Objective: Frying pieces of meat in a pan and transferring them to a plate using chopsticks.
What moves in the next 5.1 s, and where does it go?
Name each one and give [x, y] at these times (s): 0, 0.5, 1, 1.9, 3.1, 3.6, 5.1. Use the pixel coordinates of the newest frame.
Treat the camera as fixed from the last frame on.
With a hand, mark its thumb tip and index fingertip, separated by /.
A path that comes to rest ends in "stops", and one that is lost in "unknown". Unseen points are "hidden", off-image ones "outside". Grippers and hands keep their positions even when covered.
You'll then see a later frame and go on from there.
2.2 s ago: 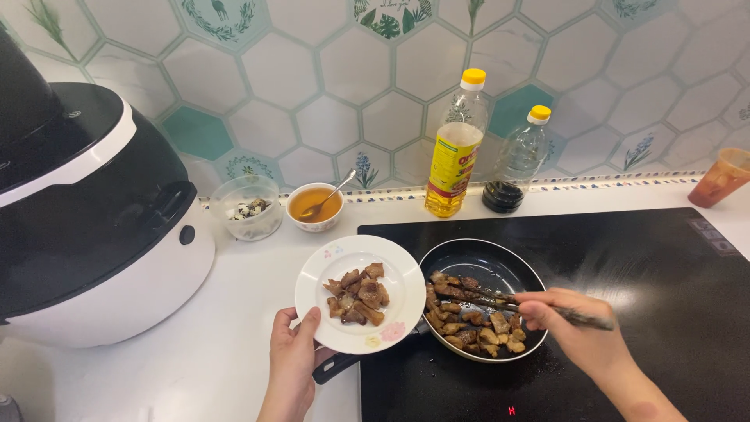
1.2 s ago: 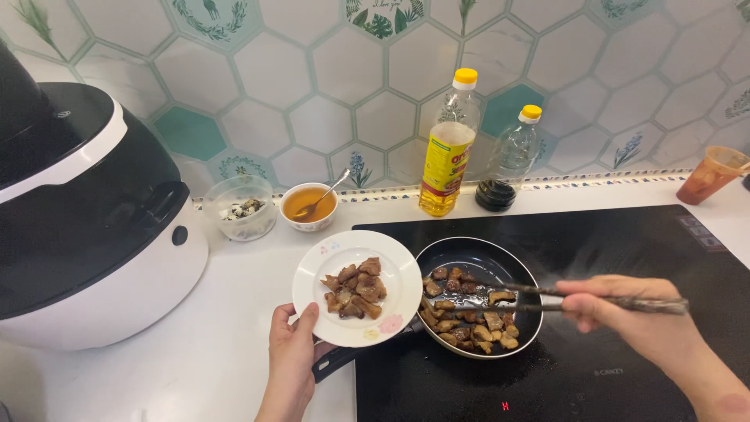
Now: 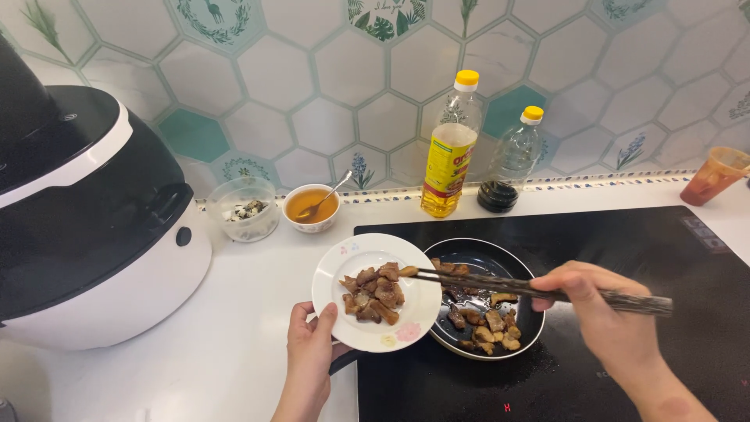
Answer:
white floral plate: [376, 292] [356, 287] [349, 294] [361, 298] [374, 295] [369, 298] [385, 294]
pair of dark chopsticks: [539, 291] [562, 284] [512, 298] [534, 267] [540, 283] [562, 277] [555, 279]
pile of fried meat pieces: [373, 293] [354, 288] [347, 295] [357, 300] [371, 296] [365, 300] [380, 296]
left hand: [330, 305]/[328, 305] [312, 306]/[308, 307] [303, 314]/[300, 314] [313, 315]/[311, 315] [327, 305]/[324, 309] [322, 309]/[319, 312] [337, 306]/[335, 308]
right hand: [564, 276]/[538, 283] [553, 289]/[544, 271] [523, 280]/[509, 290] [549, 259]/[539, 252] [550, 275]/[543, 276] [614, 258]/[577, 273] [599, 259]/[565, 273]

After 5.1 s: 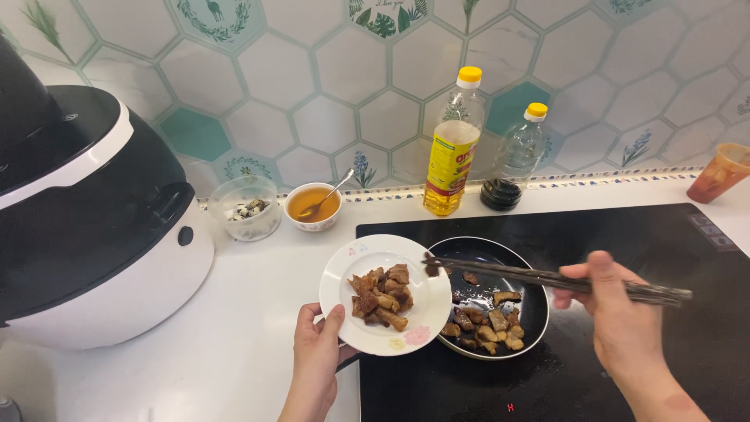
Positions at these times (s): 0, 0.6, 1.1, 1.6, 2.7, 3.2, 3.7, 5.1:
white floral plate: [386, 294] [371, 295] [377, 297] [375, 294] [367, 279] [376, 283] [378, 286] [403, 295]
pair of dark chopsticks: [557, 279] [543, 294] [586, 289] [556, 319] [607, 327] [560, 336] [582, 311] [526, 279]
pile of fried meat pieces: [381, 295] [367, 296] [373, 299] [372, 295] [369, 280] [377, 284] [379, 287] [404, 296]
left hand: [338, 306]/[336, 307] [323, 307]/[320, 311] [330, 307]/[327, 310] [329, 308]/[325, 308] [318, 295]/[315, 294] [329, 298]/[324, 298] [331, 301]/[327, 301] [352, 303]/[349, 303]
right hand: [602, 260]/[566, 273] [546, 288]/[539, 285] [612, 266]/[581, 278] [555, 312]/[550, 316] [608, 331]/[598, 315] [559, 330]/[547, 329] [590, 311]/[577, 296] [558, 269]/[531, 265]

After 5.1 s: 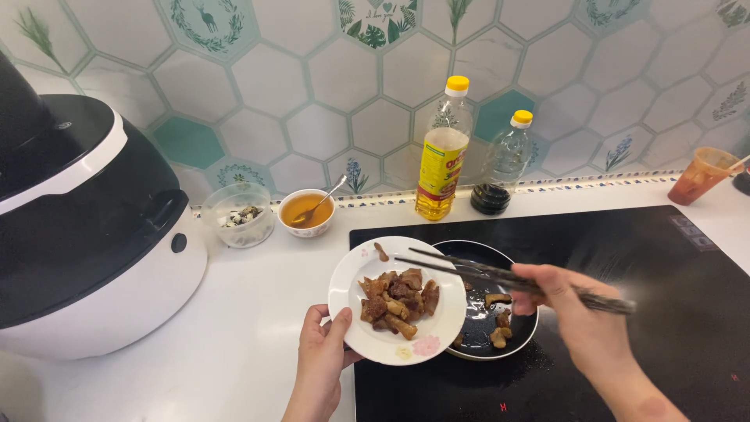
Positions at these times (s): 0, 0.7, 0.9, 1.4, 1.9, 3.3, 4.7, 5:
white floral plate: [396, 300] [391, 302] [393, 304] [376, 300] [362, 299] [349, 302] [364, 295] [364, 297]
pair of dark chopsticks: [516, 281] [581, 295] [596, 286] [578, 270] [548, 296] [504, 294] [536, 311] [565, 298]
pile of fried meat pieces: [397, 301] [391, 300] [393, 301] [376, 297] [364, 296] [350, 300] [361, 292] [361, 294]
left hand: [345, 309]/[343, 309] [339, 310]/[338, 309] [342, 309]/[340, 309] [326, 311]/[325, 311] [312, 313]/[311, 314] [298, 320]/[297, 320] [314, 310]/[313, 311] [315, 313]/[312, 313]
right hand: [546, 271]/[521, 268] [598, 274]/[580, 286] [630, 258]/[597, 279] [580, 264]/[570, 257] [564, 279]/[547, 291] [521, 275]/[506, 289] [536, 305]/[528, 302] [598, 278]/[572, 292]

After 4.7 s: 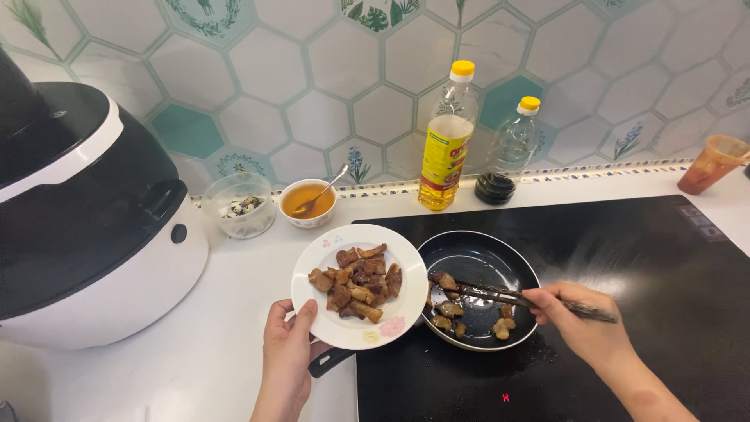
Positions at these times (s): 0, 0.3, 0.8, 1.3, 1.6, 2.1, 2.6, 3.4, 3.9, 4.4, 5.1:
white floral plate: [360, 286] [360, 288] [380, 284] [352, 285] [352, 291] [372, 302] [341, 301] [372, 307] [361, 297] [376, 301] [396, 294]
pair of dark chopsticks: [534, 301] [564, 289] [561, 283] [545, 308] [539, 311] [583, 264] [579, 287] [571, 284] [619, 302] [601, 303] [582, 333]
pile of fried meat pieces: [357, 282] [357, 285] [378, 281] [353, 281] [354, 289] [375, 300] [344, 297] [374, 304] [363, 293] [379, 297] [397, 293]
left hand: [310, 302]/[309, 303] [311, 304]/[308, 304] [329, 297]/[328, 298] [289, 298]/[298, 297] [280, 291]/[296, 290] [306, 297]/[323, 296] [262, 294]/[291, 290] [297, 289]/[321, 290] [287, 290]/[308, 287] [306, 288]/[323, 287] [325, 281]/[337, 284]
right hand: [535, 295]/[527, 293] [599, 268]/[571, 282] [609, 251]/[570, 272] [552, 302]/[543, 298] [560, 284]/[541, 304] [659, 235]/[605, 264] [584, 267]/[567, 277] [615, 258]/[575, 276] [615, 274]/[615, 289] [621, 275]/[597, 295] [610, 340]/[589, 325]

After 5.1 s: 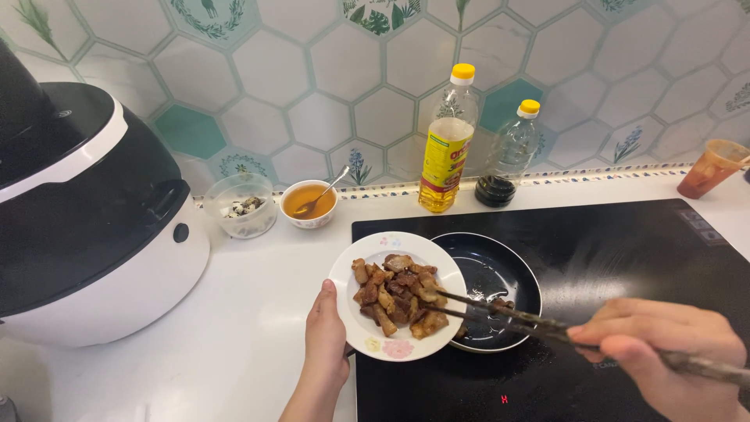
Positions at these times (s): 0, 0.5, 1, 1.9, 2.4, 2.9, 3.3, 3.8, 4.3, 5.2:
white floral plate: [396, 295] [391, 298] [392, 299] [351, 289] [370, 298] [358, 294] [352, 292] [381, 291] [374, 285] [370, 279]
pair of dark chopsticks: [580, 336] [599, 313] [584, 301] [547, 307] [566, 285] [557, 273] [513, 291] [534, 316] [551, 310] [550, 321]
pile of fried meat pieces: [397, 294] [393, 297] [394, 298] [355, 287] [373, 297] [360, 293] [355, 291] [382, 288] [377, 283] [372, 277]
left hand: [326, 282]/[338, 285] [322, 286]/[340, 286] [322, 285]/[335, 283] [280, 288]/[301, 284] [301, 291]/[321, 289] [287, 294]/[309, 290] [280, 297]/[299, 291] [311, 293]/[331, 288] [308, 295]/[325, 286] [303, 290]/[324, 281]
right hand: [607, 343]/[587, 329] [595, 303]/[589, 302] [595, 287]/[580, 293] [557, 296]/[546, 297] [612, 261]/[571, 283] [560, 258]/[551, 262] [526, 274]/[513, 284] [546, 305]/[530, 306] [574, 286]/[547, 298] [561, 289]/[548, 311]

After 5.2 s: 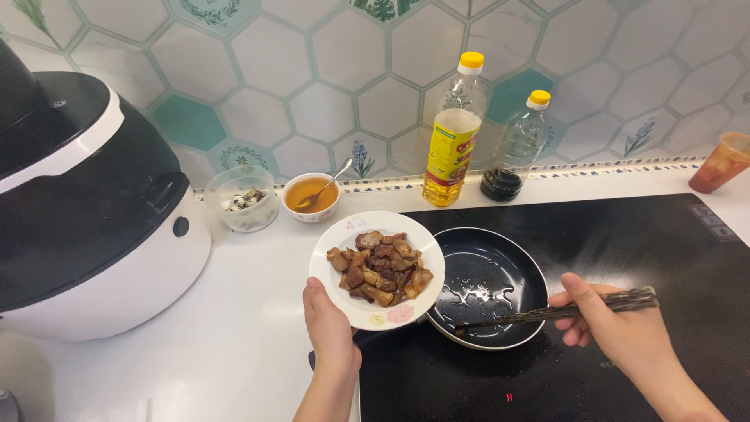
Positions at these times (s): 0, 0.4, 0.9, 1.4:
white floral plate: [376, 271] [374, 273] [392, 278] [352, 276]
pair of dark chopsticks: [558, 313] [603, 279] [550, 281] [513, 301]
pile of fried meat pieces: [379, 268] [376, 270] [393, 276] [356, 275]
left hand: [310, 282]/[330, 273] [309, 283]/[328, 275] [324, 285]/[342, 276] [285, 292]/[303, 283]
right hand: [570, 281]/[557, 303] [659, 247]/[613, 272] [566, 273]/[548, 273] [518, 293]/[509, 290]

